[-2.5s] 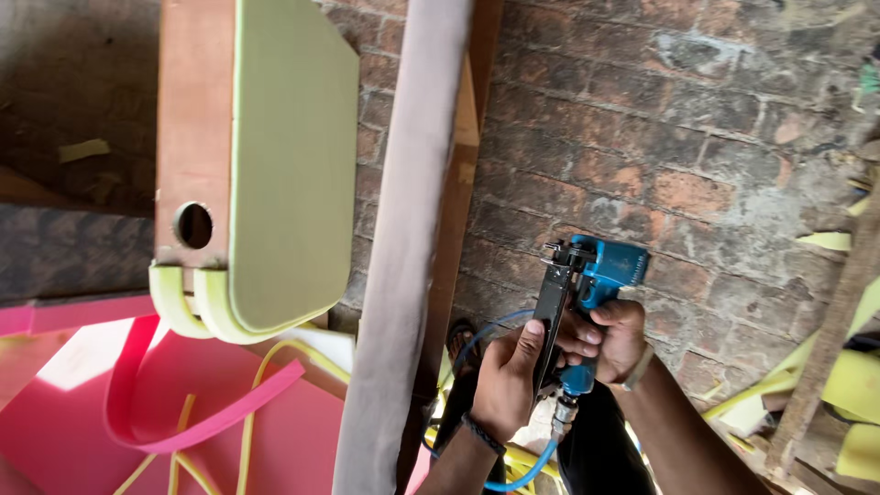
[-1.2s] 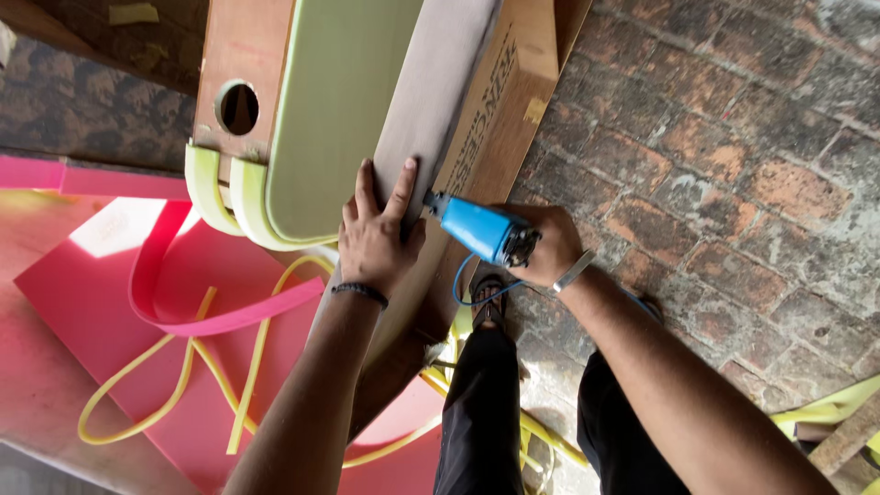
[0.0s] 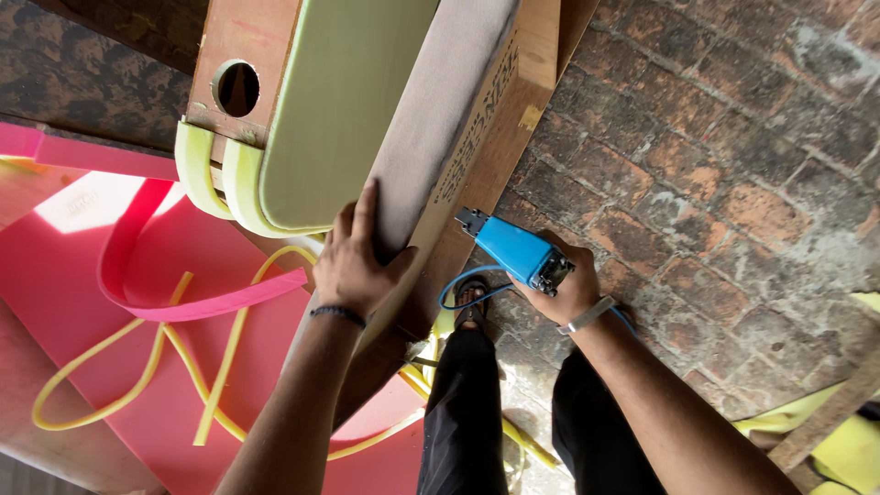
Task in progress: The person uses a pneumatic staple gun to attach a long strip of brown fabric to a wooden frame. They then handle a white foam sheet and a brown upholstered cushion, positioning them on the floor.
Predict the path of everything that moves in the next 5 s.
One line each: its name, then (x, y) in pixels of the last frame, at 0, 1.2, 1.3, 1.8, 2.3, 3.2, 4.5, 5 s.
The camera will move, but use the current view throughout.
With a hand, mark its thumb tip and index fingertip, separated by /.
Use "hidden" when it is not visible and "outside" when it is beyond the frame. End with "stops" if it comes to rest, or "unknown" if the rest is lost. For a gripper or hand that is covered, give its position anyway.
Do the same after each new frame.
blue pneumatic staple gun: (516, 252) (444, 316) (430, 318) (419, 323) (445, 324) (455, 310) (425, 406) (427, 403)
long wooden frame panel covered in gray-brown fabric: (440, 144) (417, 179) (402, 184) (372, 227) (402, 201) (406, 212) (403, 253) (391, 263)
left hand: (408, 255)/(365, 179) (291, 359)/(309, 354) (284, 375)/(300, 365) (311, 385)/(293, 363) (312, 377)/(304, 354) (378, 359)/(329, 317) (368, 376)/(330, 325) (364, 398)/(331, 344)
right hand: (509, 266)/(518, 253) (406, 354)/(419, 344) (383, 355)/(399, 347) (370, 341)/(389, 332) (397, 346)/(420, 333) (443, 351)/(458, 340) (425, 421)/(420, 381) (426, 417)/(421, 391)

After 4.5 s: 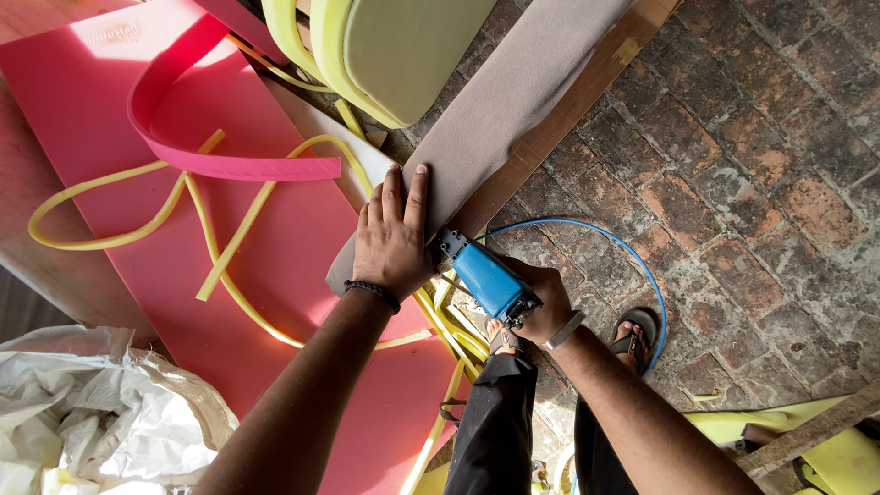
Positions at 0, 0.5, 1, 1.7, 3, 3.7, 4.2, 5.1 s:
blue pneumatic staple gun: (488, 281) (487, 281) (466, 300) (453, 318) (578, 136) (571, 151) (580, 141) (562, 159)
long wooden frame panel covered in gray-brown fabric: (543, 76) (535, 76) (527, 76) (514, 103) (594, 3) outside outside (613, 0)
left hand: (431, 239)/(417, 163) (426, 256)/(413, 184) (412, 271)/(403, 218) (370, 310)/(379, 230) (456, 167)/(422, 126) (430, 150)/(425, 147) (481, 207)/(427, 140) (513, 168)/(514, 104)
right hand: (485, 295)/(488, 254) (484, 294)/(483, 269) (466, 308)/(461, 283) (448, 323)/(446, 289) (508, 149)/(537, 148) (502, 164)/(532, 158) (509, 167)/(539, 158) (505, 177)/(520, 157)

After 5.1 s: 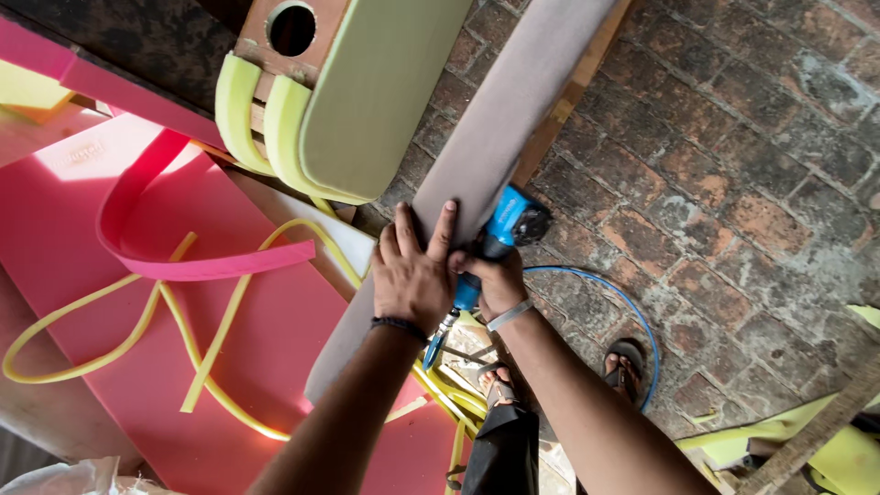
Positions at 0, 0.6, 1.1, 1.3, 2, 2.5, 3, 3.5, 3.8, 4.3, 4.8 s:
blue pneumatic staple gun: (505, 234) (543, 248) (532, 242) (533, 244) (516, 265) (502, 289) (489, 310) (487, 325) (552, 363) (805, 453) outside
long wooden frame panel covered in gray-brown fabric: (516, 110) (510, 127) (506, 129) (507, 134) (493, 150) (488, 158) (477, 170) (477, 169) (507, 127) (570, 32) (581, 11)
left hand: (458, 255)/(448, 201) (440, 261)/(458, 205) (437, 259)/(455, 203) (437, 260)/(455, 204) (433, 262)/(452, 202) (431, 281)/(445, 207) (416, 326)/(399, 249) (415, 339)/(371, 276) (416, 339)/(365, 272) (415, 347)/(364, 272) (423, 308)/(371, 267)
right hand: (456, 257)/(467, 236) (531, 270)/(541, 267) (527, 265)/(541, 270) (526, 267)/(540, 271) (511, 286)/(523, 285) (500, 307)/(510, 299) (488, 325)/(495, 312) (489, 335)/(495, 328) (575, 379)/(573, 340) outside/(834, 466) outside

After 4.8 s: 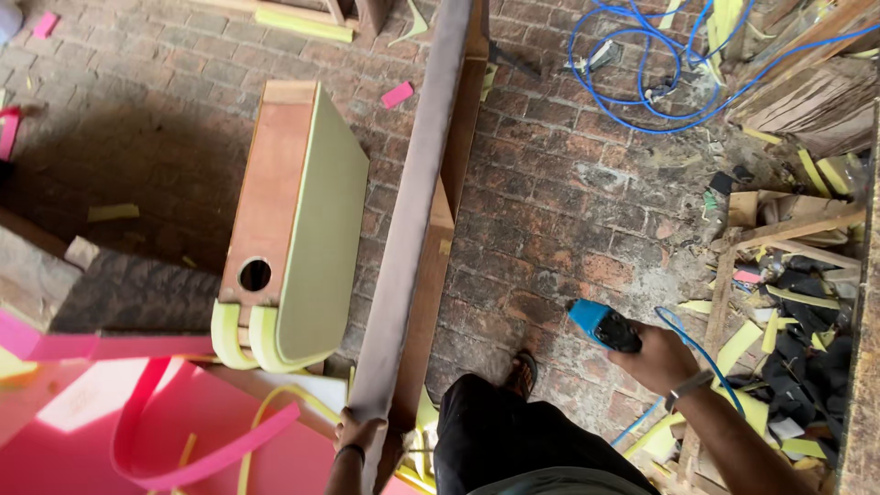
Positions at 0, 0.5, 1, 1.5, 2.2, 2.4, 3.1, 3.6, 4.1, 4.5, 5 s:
blue pneumatic staple gun: (605, 326) (578, 208) (757, 230) outside hidden hidden hidden hidden hidden hidden hidden
long wooden frame panel covered in gray-brown fabric: (419, 213) (428, 190) (431, 160) (430, 165) (427, 151) (421, 157) (385, 159) (390, 159) (387, 162) stops
left hand: (386, 420)/(343, 405) (411, 303)/(390, 291) (424, 251)/(386, 233) (427, 247)/(379, 240) (423, 230)/(411, 223) (408, 231)/(405, 226) (381, 224)/(374, 219) (391, 216)/(390, 220) (389, 222)/(379, 221) stops
right hand: (611, 355)/(622, 346) (572, 235)/(582, 228) (735, 246)/(773, 232) outside (552, 145)/(553, 135) (474, 138)/(474, 130) (386, 128)/(401, 135) (401, 132)/(412, 140) (396, 133)/(406, 138) (395, 128)/(408, 133) (393, 127)/(405, 130)

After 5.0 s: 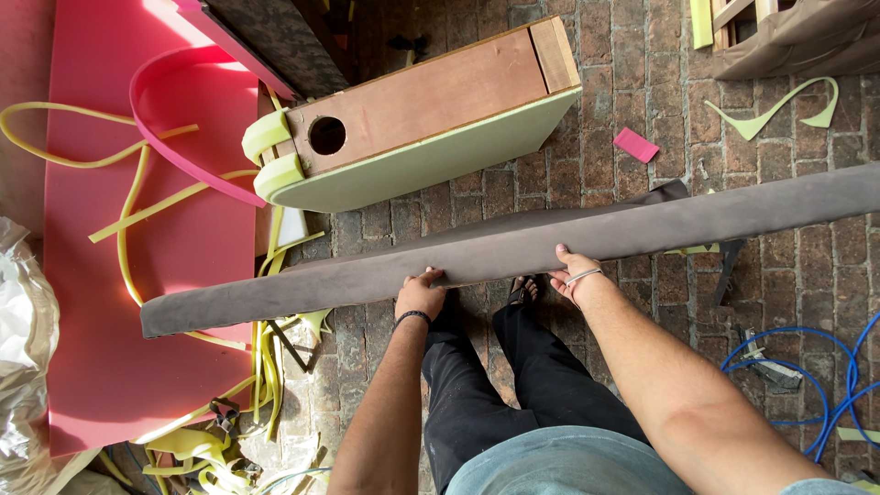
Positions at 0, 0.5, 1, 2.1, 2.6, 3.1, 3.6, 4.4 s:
long wooden frame panel covered in gray-brown fabric: (502, 252) (505, 257) (507, 261) (498, 247) (480, 195) (481, 178) (479, 171) (476, 154)
left hand: (438, 289)/(439, 269) (435, 298)/(437, 278) (388, 293)/(378, 301) (389, 256)/(388, 261) (367, 199)/(367, 201) (375, 193)/(377, 195) (367, 186)/(372, 193) (308, 260)/(317, 246)
right hand: (555, 241)/(560, 250) (554, 244)/(556, 252) (554, 249)/(558, 256) (564, 224)/(563, 229) (558, 154)/(557, 161) (553, 142)/(548, 148) (536, 164)/(533, 167) (476, 227)/(476, 226)

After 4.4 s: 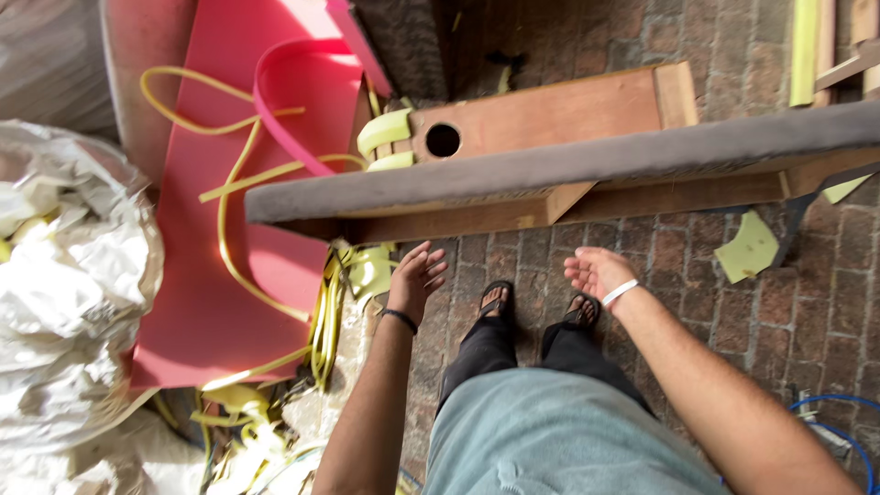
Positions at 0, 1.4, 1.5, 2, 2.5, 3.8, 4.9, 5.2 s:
long wooden frame panel covered in gray-brown fabric: (564, 179) (564, 179) (564, 179) (564, 179) (564, 179) (622, 198) (625, 196) (582, 202)
left hand: (424, 255)/(428, 244) (512, 233)/(524, 227) (531, 241)/(543, 239) (612, 275)/(621, 277) (659, 298)/(663, 295) (650, 198)/(622, 162) (700, 150)/(681, 144) (575, 160)/(561, 166)
right hand: (580, 251)/(577, 250) (672, 370)/(663, 365) (680, 389)/(669, 381) (723, 461)/(709, 446) (783, 443)/(770, 439) (755, 231)/(766, 218) (739, 144)/(741, 144) (737, 152)/(741, 152)

